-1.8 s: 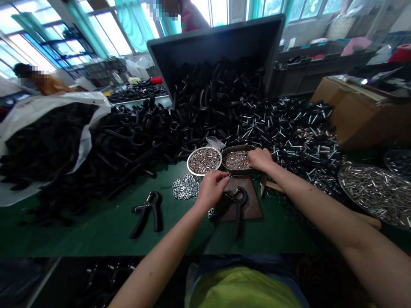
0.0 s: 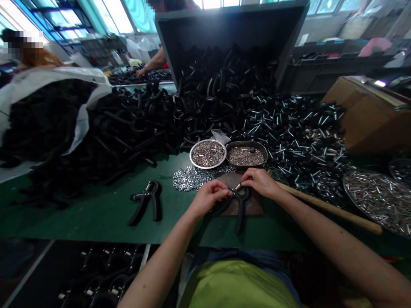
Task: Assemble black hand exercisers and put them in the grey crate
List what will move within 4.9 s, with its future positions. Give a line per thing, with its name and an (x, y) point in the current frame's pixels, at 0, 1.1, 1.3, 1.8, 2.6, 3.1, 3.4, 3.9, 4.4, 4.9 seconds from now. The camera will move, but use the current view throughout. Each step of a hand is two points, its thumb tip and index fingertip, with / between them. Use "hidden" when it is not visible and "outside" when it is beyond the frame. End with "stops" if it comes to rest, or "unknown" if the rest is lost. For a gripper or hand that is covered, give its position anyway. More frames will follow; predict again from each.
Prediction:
black hand exerciser: (236, 204) (238, 202) (238, 201) (239, 201) (241, 201) (241, 202) (241, 202) (239, 205) (238, 203) (146, 202)
wooden-handled hammer: (311, 200) (285, 177) (283, 174) (280, 182) (291, 195) (292, 199) (287, 201) (291, 210) (283, 200) (291, 194)
left hand: (230, 191)/(227, 191) (238, 197)/(238, 194) (238, 197)/(239, 196) (241, 199)/(238, 196) (238, 194)/(236, 195) (240, 195)/(238, 195) (239, 197)/(234, 190) (231, 205)/(227, 203) (232, 205)/(228, 203) (142, 199)/(137, 203)
right hand: (243, 183)/(242, 184) (290, 181)/(280, 176) (290, 180)/(278, 172) (277, 191)/(268, 178) (288, 195)/(280, 190) (289, 199)/(280, 193) (287, 202)/(276, 193) (278, 210)/(266, 194) (266, 193)/(261, 188) (291, 201)/(285, 183)

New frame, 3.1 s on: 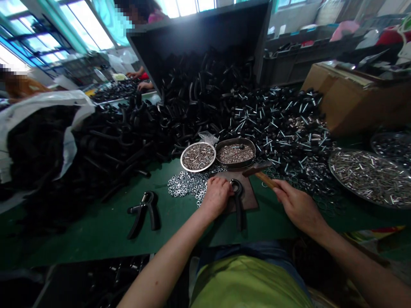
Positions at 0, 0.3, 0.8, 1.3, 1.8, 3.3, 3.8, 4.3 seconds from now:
black hand exerciser: (235, 198) (234, 199) (233, 202) (232, 201) (141, 214) (136, 215) stops
wooden-handled hammer: (279, 188) (272, 191) (276, 199) (270, 191) (280, 184) (301, 191) stops
black exerciser handle with slotted head: hidden hidden hidden hidden hidden (162, 207) (179, 203) (180, 196)
small metal spring: hidden hidden hidden hidden hidden hidden (294, 121) (250, 175)
left hand: (233, 192)/(231, 192) (232, 195)/(226, 188) (226, 203)/(222, 202) (226, 203)/(223, 202) (138, 211)/(134, 216) (175, 205)/(169, 199) (184, 200)/(185, 197) (187, 194)/(186, 187)
right hand: (276, 189)/(269, 184) (273, 192)/(263, 185) (265, 201)/(253, 187) (256, 186)/(251, 182) (280, 190)/(274, 174) (294, 123)/(288, 120) (295, 114)/(295, 114) (253, 172)/(250, 170)

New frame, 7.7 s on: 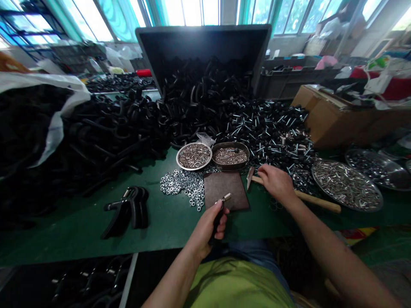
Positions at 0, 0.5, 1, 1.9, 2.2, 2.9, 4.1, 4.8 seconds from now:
black exerciser handle with slotted head: (217, 222) (213, 217) (215, 212) (212, 196) (219, 200) (220, 199) (212, 193) (211, 203)
small metal spring: (227, 197) (204, 193) (209, 191) (215, 182) (222, 187) hidden (221, 186) (214, 180)
adjusting screw with black knob: hidden (257, 165) (219, 201) (213, 193) (220, 197) (220, 197) hidden (210, 188)
left hand: (221, 201)/(229, 213) (208, 196)/(211, 203) (213, 198)/(216, 204) (223, 201)/(210, 191) (224, 209)/(217, 195) (226, 209)/(217, 195) (222, 196)/(213, 184) (202, 186)/(212, 189)
right hand: (258, 174)/(258, 175) (261, 169)/(257, 166) (226, 198)/(222, 199) (216, 186)/(216, 193) (199, 155)/(200, 157) (220, 182)/(216, 185) (234, 157)/(234, 157) (218, 190)/(221, 189)

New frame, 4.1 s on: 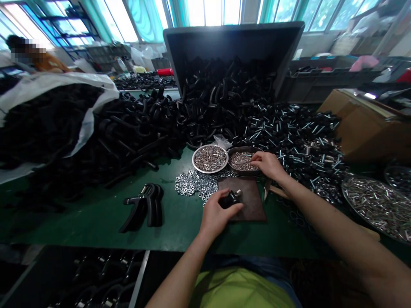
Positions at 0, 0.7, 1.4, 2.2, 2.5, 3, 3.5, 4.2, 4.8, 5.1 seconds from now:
wooden-handled hammer: (308, 208) (308, 208) (308, 208) (284, 218) (285, 219) (298, 204) (321, 213) stops
black exerciser handle with slotted head: (229, 200) (228, 212) (235, 208) (236, 208) (236, 207) (236, 195) (257, 214) (246, 230) (248, 240) (250, 219)
black exerciser handle with hooked head: hidden hidden hidden hidden hidden hidden (154, 145) (219, 206) (228, 215) (228, 215)
small metal spring: (238, 193) (231, 187) (242, 196) hidden hidden (241, 182) (250, 190) (238, 193) (243, 200) (241, 205)
adjusting screw with black knob: hidden (227, 195) (237, 206) hidden hidden (238, 193) (240, 198) (244, 206) (251, 214) (253, 219)
left hand: (240, 205)/(230, 190) (220, 192)/(230, 197) (243, 219)/(236, 199) (244, 218)/(235, 203) (244, 218)/(235, 202) (248, 205)/(234, 194) (159, 148)/(158, 141) (241, 221)/(228, 202) (249, 219)/(242, 212) (250, 229)/(237, 200)
right hand: (252, 163)/(252, 163) (237, 199)/(240, 198) (260, 194)/(260, 193) (268, 213)/(256, 204) (269, 211)/(259, 203) (267, 203)/(264, 186) (252, 199)/(249, 199) (249, 200)/(241, 202) (254, 223)/(244, 210) (254, 201)/(245, 211)

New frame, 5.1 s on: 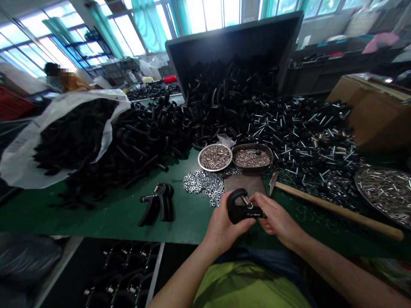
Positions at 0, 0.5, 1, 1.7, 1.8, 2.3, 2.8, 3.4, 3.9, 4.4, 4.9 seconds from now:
wooden-handled hammer: (326, 205) (326, 205) (326, 205) (326, 205) (326, 205) (326, 205) (326, 205) (322, 206) (291, 203) (295, 221) (316, 203)
black exerciser handle with slotted head: (255, 214) (250, 222) (252, 214) (252, 216) (252, 216) (252, 216) (252, 216) (252, 215) (252, 215) (252, 216) (231, 205)
black exerciser handle with hooked head: (233, 210) (231, 216) (234, 210) (235, 211) (235, 211) (234, 211) (235, 213) (235, 210) (236, 210) (235, 207) (247, 203)
small metal spring: (246, 200) (247, 206) (245, 200) (244, 193) (244, 193) (244, 193) (243, 193) (243, 192) (242, 191) stops
adjusting screw with black knob: (258, 214) hidden hidden (254, 202) (254, 202) (254, 202) (254, 202) (255, 201) (255, 201) (242, 196) (230, 192)
left hand: (253, 221)/(240, 195) (252, 229)/(236, 196) (242, 196)/(236, 180) (209, 158)/(209, 158) (207, 156)/(207, 155) (233, 194)/(233, 195) (239, 200)/(239, 198) (243, 199)/(244, 198) (243, 203)/(244, 204) (237, 214)/(240, 199) (248, 209)/(247, 201)
right hand: (256, 195)/(249, 205) (241, 210)/(247, 216) (243, 193)/(249, 195) (218, 161)/(218, 159) (218, 161)/(219, 161) (235, 175)/(235, 178) (241, 186)/(236, 185) (295, 197)/(301, 196) (272, 192)/(263, 181) (277, 214)/(266, 198) (278, 173)/(274, 171)

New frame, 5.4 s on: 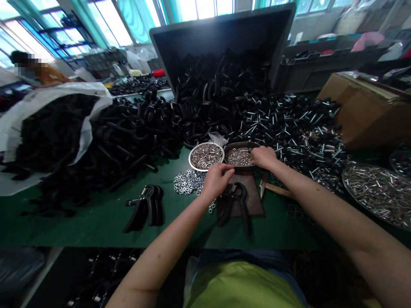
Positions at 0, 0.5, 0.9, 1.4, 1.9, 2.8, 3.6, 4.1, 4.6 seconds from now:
wooden-handled hammer: (302, 200) (302, 200) (302, 200) (302, 200) (302, 200) (276, 194) (277, 214) (287, 202) (295, 194)
black exerciser handle with slotted head: (227, 208) (227, 208) (227, 208) (227, 208) (225, 212) (224, 211) (227, 205) (217, 198) (131, 207)
black exerciser handle with hooked head: (245, 207) (245, 207) (245, 207) (245, 207) (244, 207) (244, 206) (244, 211) (233, 201) (151, 205)
small metal spring: (234, 189) (234, 189) (234, 189) (234, 189) (235, 188) (234, 187) (228, 185) (224, 184) (142, 189)
adjusting screw with black knob: (221, 194) (222, 195) (222, 196) (222, 196) hidden hidden (221, 196) (212, 190) (129, 200)
left hand: (232, 171)/(234, 169) (244, 162)/(242, 161) (236, 162)/(236, 160) (215, 189)/(212, 190) (236, 198)/(236, 197) (236, 199)/(232, 194) (229, 214)/(223, 215) (216, 206)/(210, 206) (136, 199)/(132, 202)
right hand: (252, 160)/(252, 160) (259, 156)/(258, 155) (241, 182)/(240, 183) (237, 184)/(236, 185) (252, 182)/(251, 178) (262, 185)/(254, 179) (263, 206)/(254, 199) unknown

